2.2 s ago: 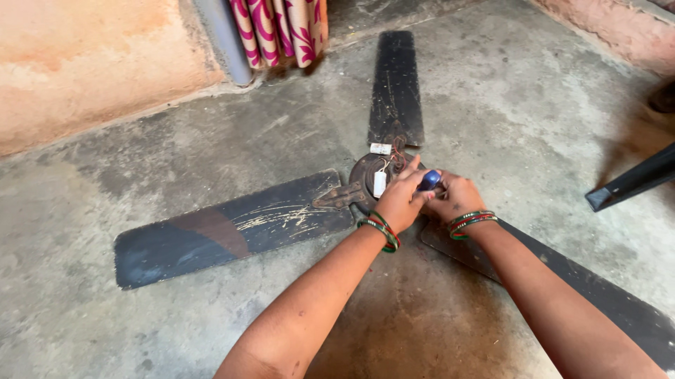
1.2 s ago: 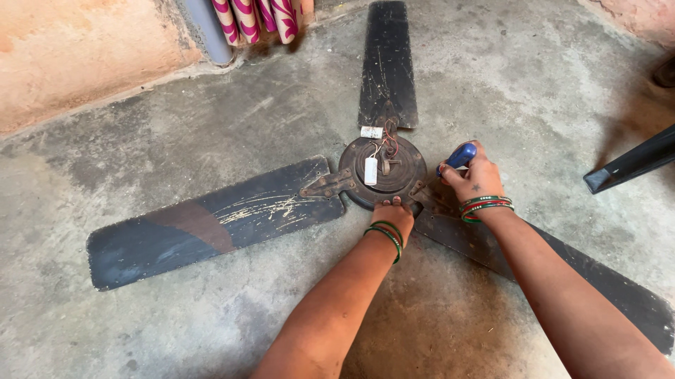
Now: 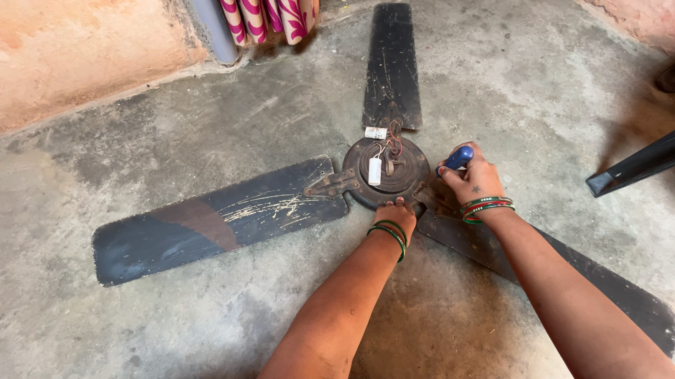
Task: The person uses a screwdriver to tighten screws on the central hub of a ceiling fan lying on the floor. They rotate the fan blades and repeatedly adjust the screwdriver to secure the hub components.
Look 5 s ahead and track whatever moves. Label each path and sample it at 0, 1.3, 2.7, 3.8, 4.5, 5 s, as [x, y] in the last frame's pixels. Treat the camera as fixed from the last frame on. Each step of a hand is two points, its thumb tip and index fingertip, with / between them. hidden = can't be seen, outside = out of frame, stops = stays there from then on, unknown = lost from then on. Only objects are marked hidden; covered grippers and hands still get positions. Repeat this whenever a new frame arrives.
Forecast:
blue-handled screwdriver: [451, 163] [444, 159] [437, 172] [441, 175] [449, 188] [440, 185]
left hand: [402, 233]/[405, 202] [404, 232]/[405, 200] [404, 233]/[405, 201] [408, 231]/[408, 206] [402, 238]/[405, 221] [408, 228]/[409, 209]
right hand: [443, 170]/[454, 160] [438, 165]/[454, 149] [438, 160]/[450, 157] [438, 166]/[462, 153] [447, 197]/[467, 182] [447, 189]/[457, 179]

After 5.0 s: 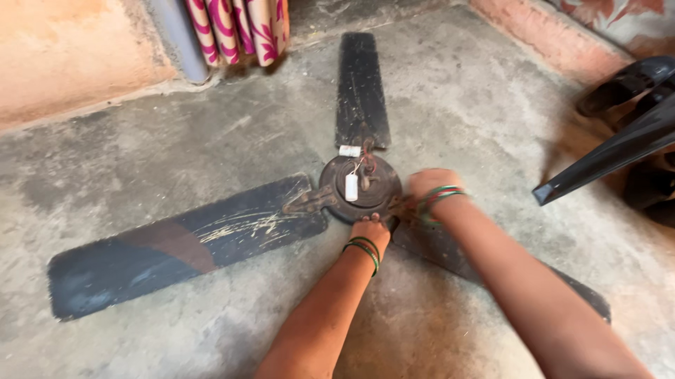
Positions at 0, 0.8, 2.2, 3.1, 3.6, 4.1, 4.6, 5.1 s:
blue-handled screwdriver: [405, 200] [418, 211] [399, 206] [412, 212] [408, 208] [402, 207] [423, 218] [418, 211]
left hand: [377, 243]/[376, 224] [375, 248]/[377, 239] [374, 246]/[375, 237] [372, 252]/[375, 242] [373, 247]/[376, 244] [376, 246]/[378, 246] [380, 245]/[382, 241] [378, 246]/[382, 241]
right hand: [412, 203]/[420, 194] [419, 211]/[426, 207] [413, 211]/[417, 212] [416, 215]/[426, 214] [414, 207]/[423, 202] [421, 213]/[427, 211] [424, 225]/[430, 222] [421, 218]/[428, 215]

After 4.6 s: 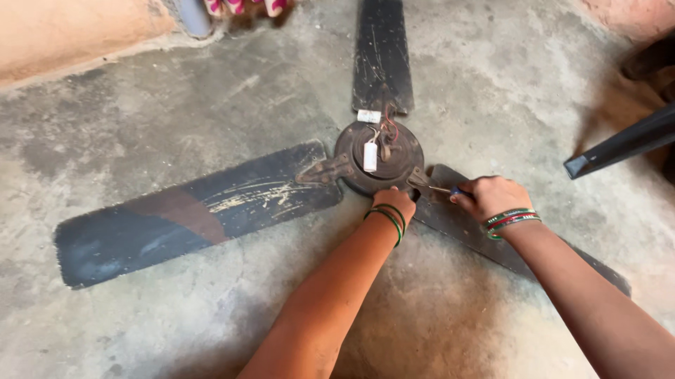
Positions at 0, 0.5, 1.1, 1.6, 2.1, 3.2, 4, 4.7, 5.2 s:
blue-handled screwdriver: [452, 192] [447, 185] [452, 184] [457, 178] [455, 180] [434, 175] [445, 181] [448, 180] [434, 169]
right hand: [453, 199]/[459, 196] [451, 192]/[457, 189] [452, 189]/[459, 187] [456, 185]/[461, 182] [456, 186]/[461, 182] [434, 167]/[459, 162] [449, 182]/[467, 181] [451, 177]/[464, 179] [434, 167]/[456, 151]

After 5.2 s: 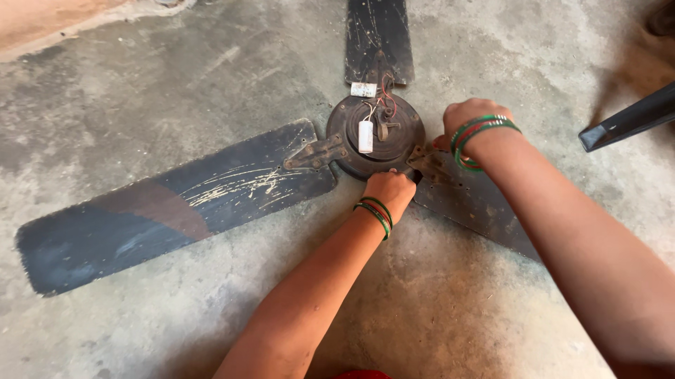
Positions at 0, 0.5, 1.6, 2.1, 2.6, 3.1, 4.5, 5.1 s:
blue-handled screwdriver: [435, 148] [436, 149] [450, 160] [444, 157] [438, 144] [434, 163] [444, 153] [448, 151]
left hand: [397, 193]/[400, 196] [402, 193]/[401, 179] [395, 193]/[399, 191] [398, 191]/[403, 191] [402, 193]/[402, 196] [398, 194]/[399, 196] [397, 191]/[400, 193] [402, 183]/[402, 186]
right hand: [434, 147]/[461, 127] [436, 150]/[469, 133] [454, 167]/[474, 169] [446, 163]/[470, 157] [435, 140]/[457, 155] [462, 182]/[466, 178] [452, 160]/[449, 154] [439, 140]/[462, 160]

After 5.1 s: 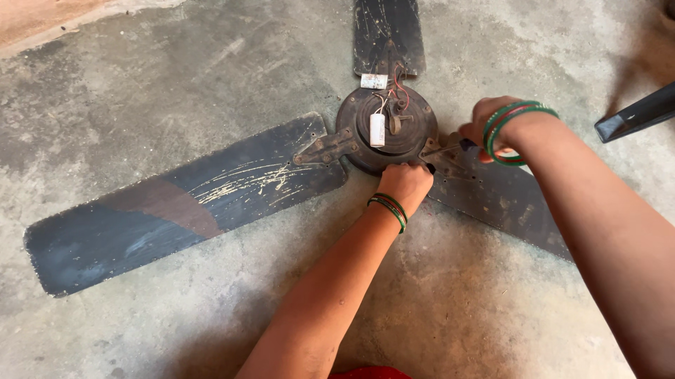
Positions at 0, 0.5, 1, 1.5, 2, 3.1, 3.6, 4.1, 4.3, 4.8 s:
blue-handled screwdriver: [465, 144] [456, 153] [470, 156] [467, 153] [464, 163] [458, 158] [468, 158] [463, 158] [458, 162] [472, 151]
left hand: [416, 177]/[416, 179] [410, 181]/[409, 172] [409, 181]/[409, 177] [412, 181]/[411, 175] [412, 179]/[409, 181] [402, 186]/[404, 189] [405, 187]/[407, 189] [410, 184]/[413, 185] [410, 181]/[414, 182] [405, 189]/[408, 188]
right hand: [457, 132]/[480, 153] [477, 159]/[477, 159] [468, 155]/[480, 158] [470, 155]/[495, 161] [471, 174]/[485, 175] [466, 166]/[476, 166] [463, 156]/[479, 157] [465, 163]/[479, 166] [461, 165]/[472, 163] [462, 161]/[474, 142]

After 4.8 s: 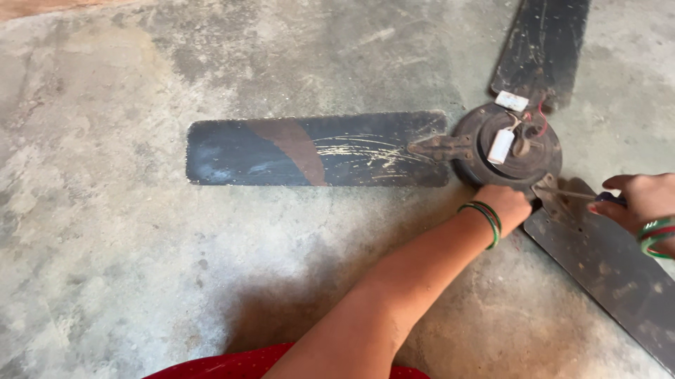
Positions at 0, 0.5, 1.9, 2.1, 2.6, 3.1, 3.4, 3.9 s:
blue-handled screwdriver: [601, 198] [602, 198] [596, 198] [588, 200] [598, 203] [579, 200] [570, 186] [599, 199]
right hand: [585, 204]/[606, 191] [605, 197]/[613, 205] [598, 203]/[616, 210] [591, 212]/[606, 206] [594, 202]/[610, 209] [579, 200]/[609, 212] [573, 195]/[598, 198] [596, 188]/[645, 216]

